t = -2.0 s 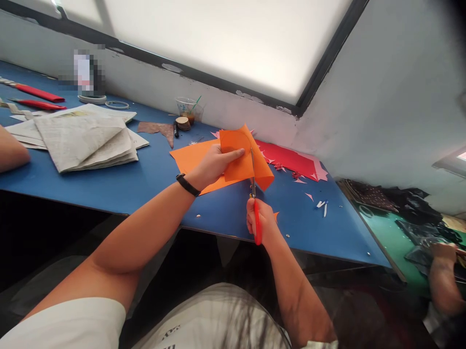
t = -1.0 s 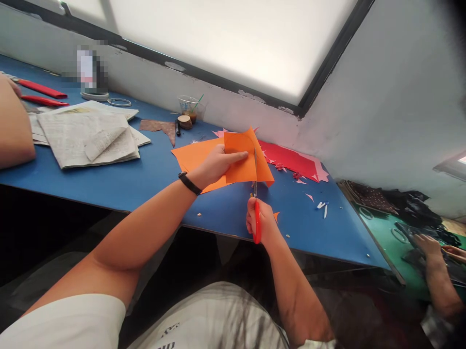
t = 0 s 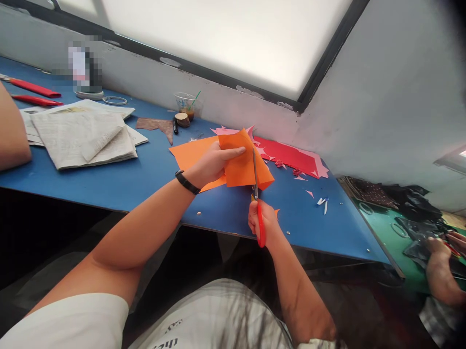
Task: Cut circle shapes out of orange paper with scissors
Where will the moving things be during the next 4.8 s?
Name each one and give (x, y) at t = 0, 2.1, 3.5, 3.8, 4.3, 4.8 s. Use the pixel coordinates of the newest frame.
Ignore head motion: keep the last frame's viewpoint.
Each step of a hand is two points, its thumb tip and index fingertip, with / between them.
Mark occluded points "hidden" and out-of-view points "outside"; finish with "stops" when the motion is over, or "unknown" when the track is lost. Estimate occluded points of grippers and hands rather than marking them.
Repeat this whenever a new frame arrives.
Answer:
left hand: (251, 147)/(248, 147) (251, 149)/(249, 149) (252, 144)/(248, 147) (252, 146)/(249, 147) (249, 146)/(239, 145) (248, 158)/(247, 145)

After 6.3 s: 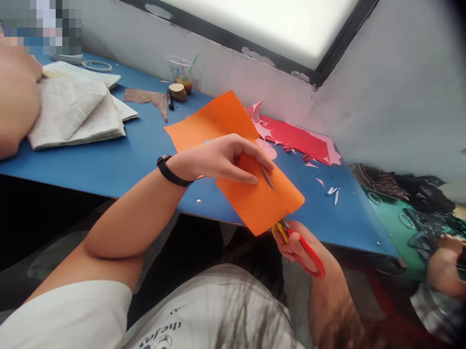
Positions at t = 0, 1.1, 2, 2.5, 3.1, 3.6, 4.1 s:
left hand: (266, 182)/(274, 174) (254, 181)/(267, 177) (253, 180)/(263, 173) (253, 179)/(265, 171) (253, 183)/(265, 174) stops
right hand: (287, 231)/(282, 243) (284, 232)/(286, 244) (281, 240)/(283, 247) (283, 236)/(284, 246) (279, 240)/(284, 246) (282, 235)/(286, 246) (279, 236)/(281, 244)

